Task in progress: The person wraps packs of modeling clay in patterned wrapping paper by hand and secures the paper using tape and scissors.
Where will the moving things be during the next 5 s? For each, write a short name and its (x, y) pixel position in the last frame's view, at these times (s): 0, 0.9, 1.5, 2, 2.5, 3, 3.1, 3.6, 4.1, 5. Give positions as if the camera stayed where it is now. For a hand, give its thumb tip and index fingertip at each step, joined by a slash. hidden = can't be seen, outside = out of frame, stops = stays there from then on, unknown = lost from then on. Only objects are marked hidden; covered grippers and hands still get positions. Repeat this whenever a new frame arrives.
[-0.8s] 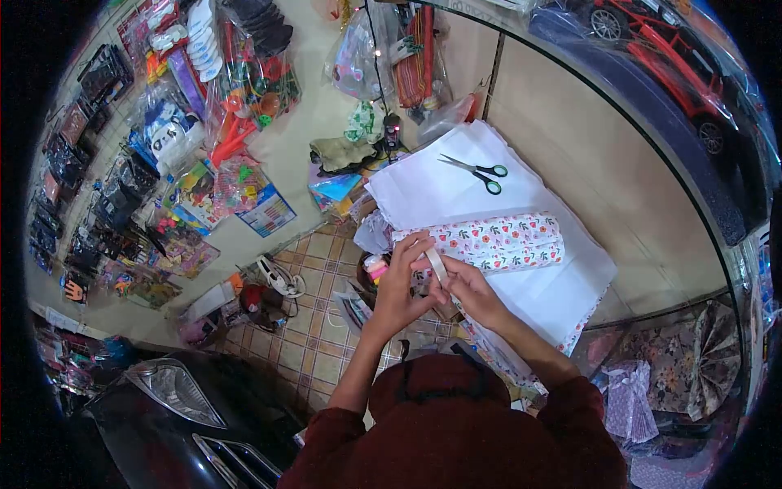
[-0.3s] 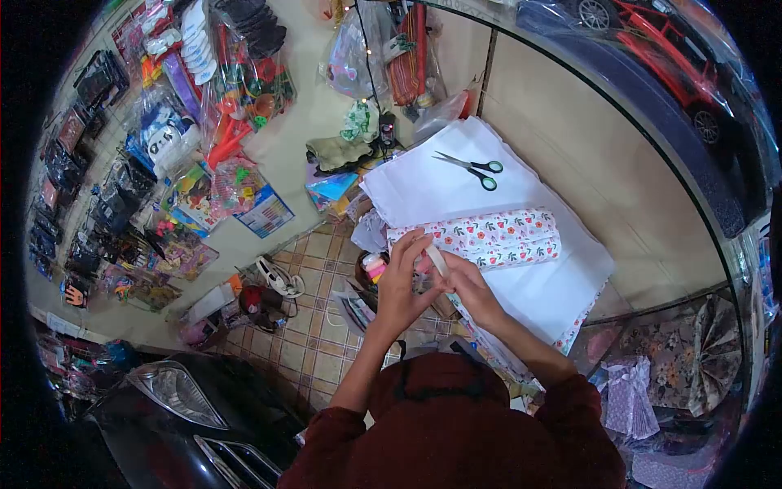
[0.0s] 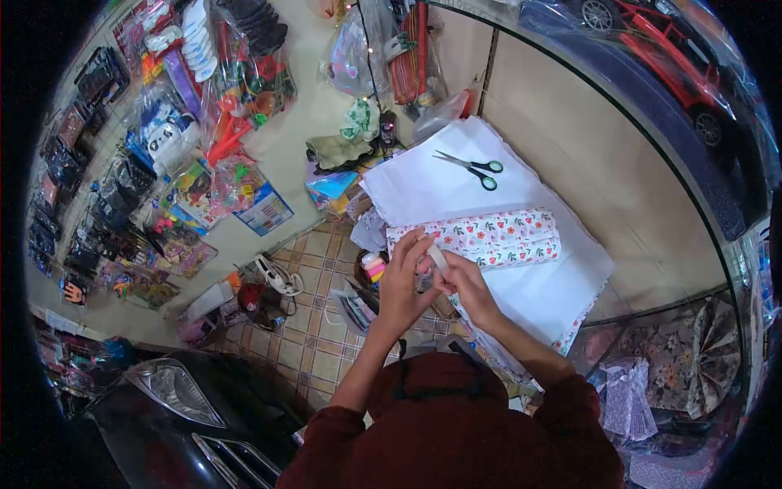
roll of clear tape: (437, 263) (439, 262) (438, 265) (444, 243) (451, 241) (449, 238) (449, 238) (454, 243) (466, 234) (443, 238)
left hand: (443, 287)/(429, 237) (437, 286)/(432, 237) (433, 282)/(429, 237) (437, 284)/(413, 233) (418, 272)/(419, 257) (418, 267)/(415, 260) (417, 268)/(415, 260) (426, 270)/(419, 260) (411, 265)/(408, 258) (414, 266)/(411, 257)
right hand: (445, 271)/(422, 266) (445, 269)/(424, 267) (445, 274)/(419, 267) (442, 275)/(435, 255) (437, 279)/(430, 259) (437, 275)/(427, 253) (437, 273)/(427, 254) (444, 275)/(435, 258) (451, 263)/(446, 252) (431, 272)/(425, 259)

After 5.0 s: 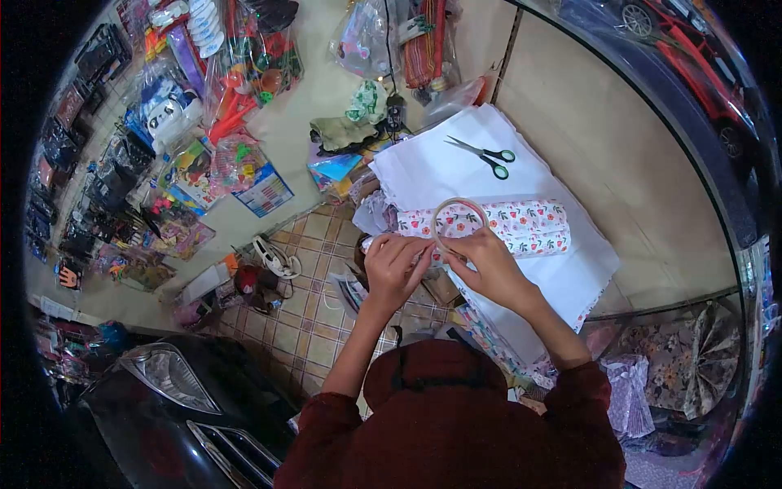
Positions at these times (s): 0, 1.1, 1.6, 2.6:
roll of clear tape: (459, 225) (447, 240) (461, 254) (467, 260)
left hand: (428, 252)/(426, 243) (421, 260)/(415, 253) (421, 260)/(428, 262) (434, 273)/(433, 261)
right hand: (446, 259)/(440, 245) (449, 264)/(443, 250) (471, 266)/(462, 257) (470, 276)/(460, 265)

